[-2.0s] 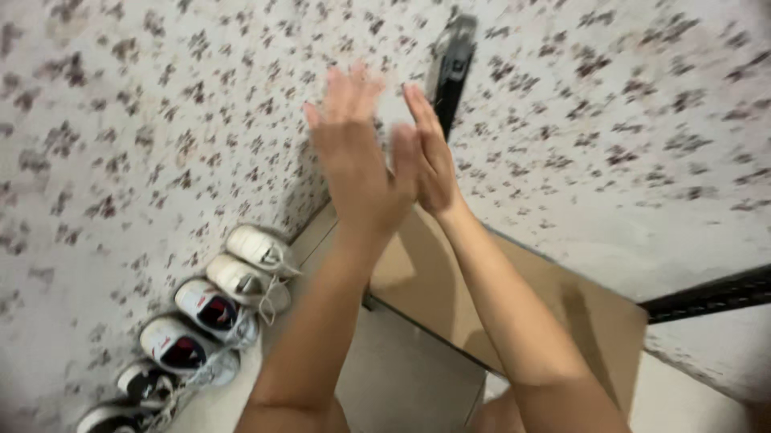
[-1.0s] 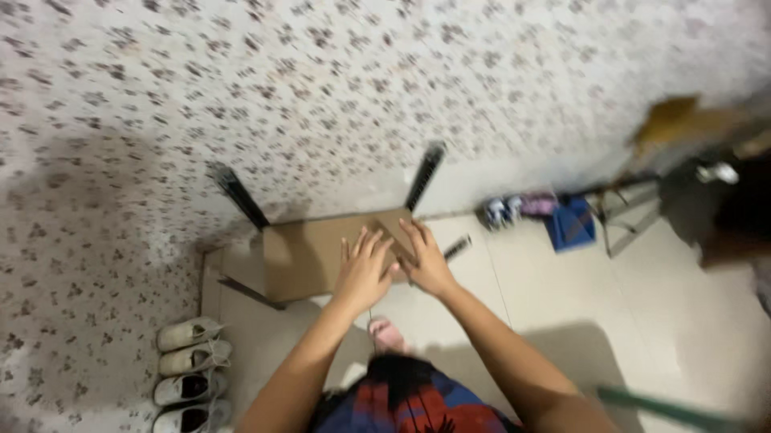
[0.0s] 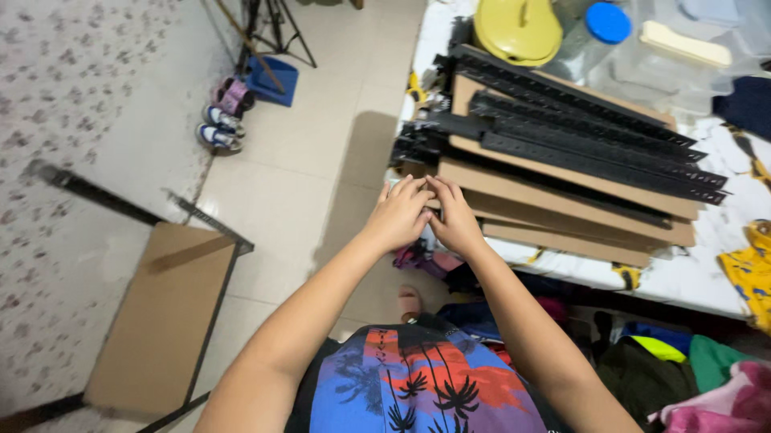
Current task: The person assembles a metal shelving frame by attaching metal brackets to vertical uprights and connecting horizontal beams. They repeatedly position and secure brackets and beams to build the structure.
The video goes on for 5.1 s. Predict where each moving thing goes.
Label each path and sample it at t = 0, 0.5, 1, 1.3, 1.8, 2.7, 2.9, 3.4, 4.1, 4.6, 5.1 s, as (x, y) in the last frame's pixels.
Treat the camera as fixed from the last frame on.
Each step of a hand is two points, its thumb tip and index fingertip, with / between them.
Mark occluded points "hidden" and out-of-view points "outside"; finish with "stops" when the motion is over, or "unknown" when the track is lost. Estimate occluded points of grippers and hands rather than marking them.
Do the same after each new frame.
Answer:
black slotted metal upright: (602, 160) (602, 160) (602, 160) (602, 160) (602, 160) (602, 160) (602, 160) (602, 160) (626, 168) (616, 165) (511, 173)
left hand: (429, 215)/(431, 193) (486, 180)/(486, 163) (492, 163)/(491, 145) (493, 159)/(492, 141) (511, 155)/(513, 137) (502, 160)/(507, 132) (497, 158)/(505, 132) (486, 160)/(489, 120) (486, 139)/(489, 137) (448, 149)/(438, 152) (395, 179)/(379, 189)
right hand: (427, 212)/(430, 177) (487, 179)/(486, 145) (492, 164)/(494, 129) (504, 159)/(502, 132) (511, 160)/(517, 134) (521, 165)/(526, 136) (518, 165)/(524, 136) (511, 166)/(519, 134) (525, 149)/(523, 129) (480, 156)/(478, 143) (429, 179)/(429, 166)

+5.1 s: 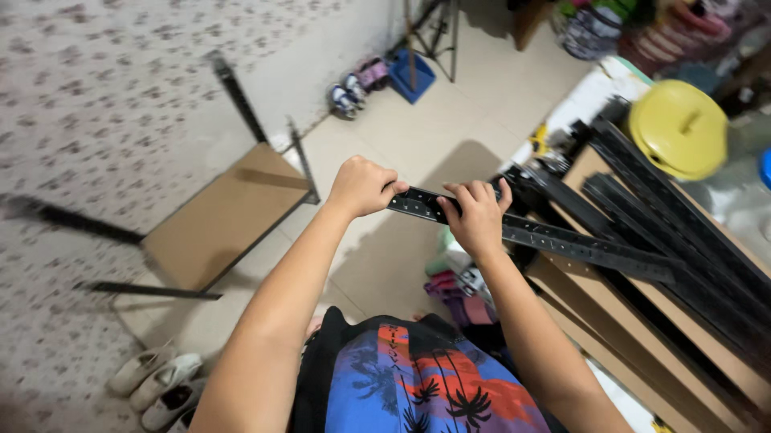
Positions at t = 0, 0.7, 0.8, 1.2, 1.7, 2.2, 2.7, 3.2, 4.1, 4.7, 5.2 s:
black slotted metal upright: (524, 232) (323, 165) (304, 142) (215, 114) (69, 130) (22, 47) outside (26, 14) (66, 35) (87, 46) (89, 44)
left hand: (407, 187)/(390, 189) (252, 195)/(239, 210) (238, 196)/(228, 212) (181, 192)/(225, 202) (84, 184)/(173, 199) (151, 154)/(151, 147) (114, 107)/(110, 96) (162, 115)/(144, 102) (145, 62)/(130, 56) (153, 67)/(148, 67) (136, 58)/(104, 45)
right hand: (440, 201)/(445, 189) (321, 192)/(328, 190) (313, 183)/(322, 185) (245, 164)/(248, 144) (167, 145)/(164, 120) (152, 118)/(146, 94) (149, 81)/(151, 77) (129, 54)/(130, 46) unknown

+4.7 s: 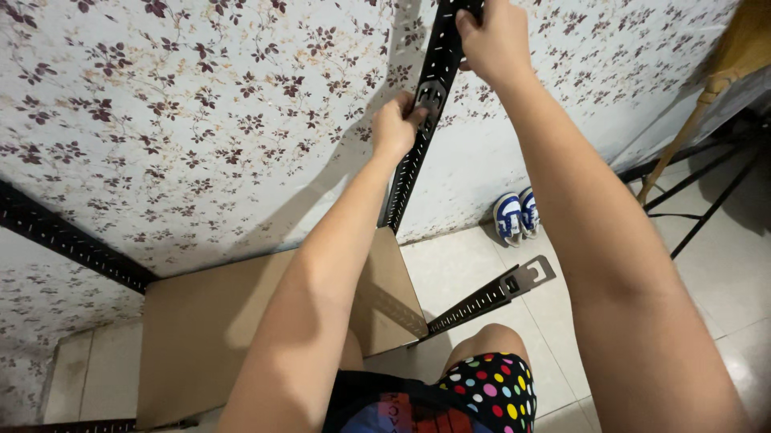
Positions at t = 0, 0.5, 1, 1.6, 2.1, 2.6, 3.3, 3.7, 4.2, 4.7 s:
black slotted metal upright: (448, 30) (468, 27) (497, 9) (488, 61) (502, 43) (495, 32) (465, 20) (454, 24) (447, 29) (451, 30)
left hand: (423, 112)/(414, 108) (432, 92)/(417, 53) (480, 53)/(518, 3) (487, 50)/(480, 35) (471, 102)/(461, 97) (467, 78)/(459, 58) (417, 112)/(411, 85) (408, 110)/(414, 83) (411, 108)/(415, 85) (413, 110)/(417, 89)
right hand: (460, 15)/(470, 7) outside (530, 53)/(530, 29) (507, 75)/(548, 53) (492, 80)/(507, 39) (474, 107)/(482, 78) (475, 21)/outside (463, 20)/(471, 8) (455, 25)/(461, 10) (459, 32)/(467, 21)

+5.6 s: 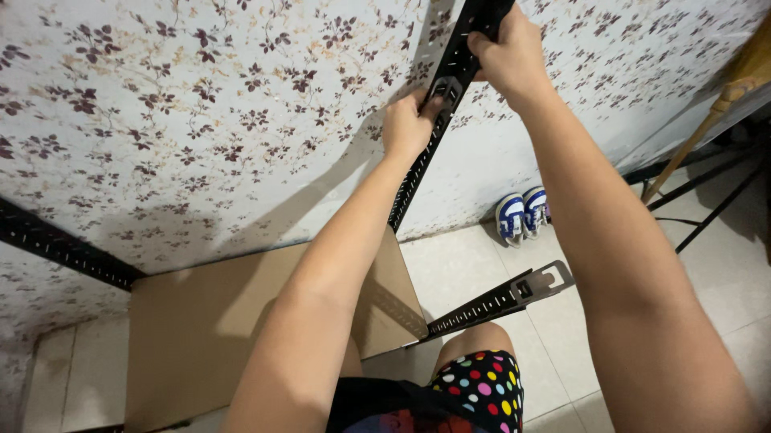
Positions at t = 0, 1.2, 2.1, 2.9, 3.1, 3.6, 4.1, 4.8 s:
black slotted metal upright: (473, 24) (463, 15) outside (518, 77) stops
left hand: (439, 98)/(432, 99) (438, 66)/(435, 70) (422, 54)/(423, 48) (442, 192)/(436, 154) (542, 261)/(552, 212) unknown
right hand: (472, 36)/(477, 14) (465, 40)/(472, 25) (456, 17)/(467, 33) (473, 165)/(482, 134) (585, 236)/(603, 196) unknown

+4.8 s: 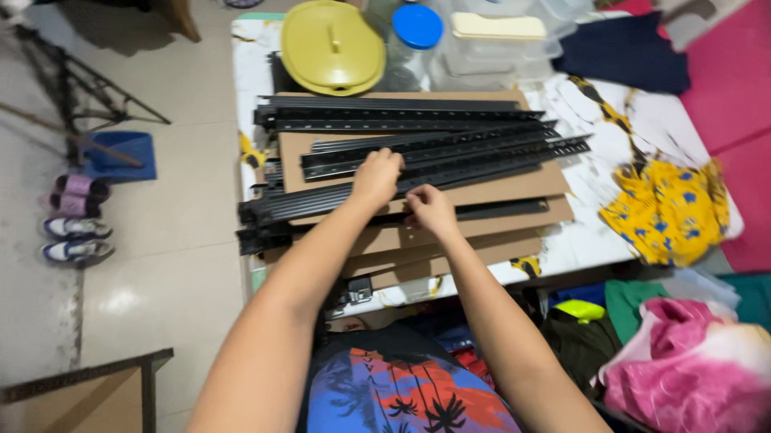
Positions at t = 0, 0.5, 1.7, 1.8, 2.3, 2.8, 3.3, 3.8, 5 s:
black slotted metal upright: (488, 162) (466, 118) (284, 105) (243, 138) outside hidden hidden hidden outside
left hand: (394, 180)/(399, 167) (353, 164)/(354, 159) (266, 222)/(262, 217) (252, 249)/(242, 242) outside outside outside outside outside
right hand: (410, 195)/(409, 197) (378, 157)/(382, 175) (279, 188)/(276, 181) (252, 213)/(249, 206) outside outside outside outside outside

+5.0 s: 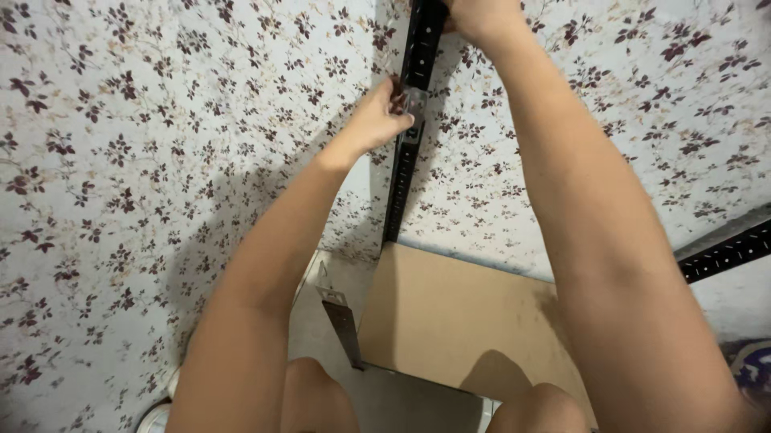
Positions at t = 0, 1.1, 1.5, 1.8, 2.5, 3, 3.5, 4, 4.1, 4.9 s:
black slotted metal upright: (424, 30) (435, 25) (439, 23) (442, 23) (437, 22) (433, 20) (434, 13) outside outside outside
left hand: (408, 118)/(401, 92) (412, 128)/(411, 84) (418, 124)/(415, 101) (416, 118)/(405, 111) (423, 103)/(405, 103) (413, 62)/(408, 59) (416, 62)/(408, 53) (401, 90)/(386, 86) (407, 110)/(386, 89) (507, 69)/(455, 34)

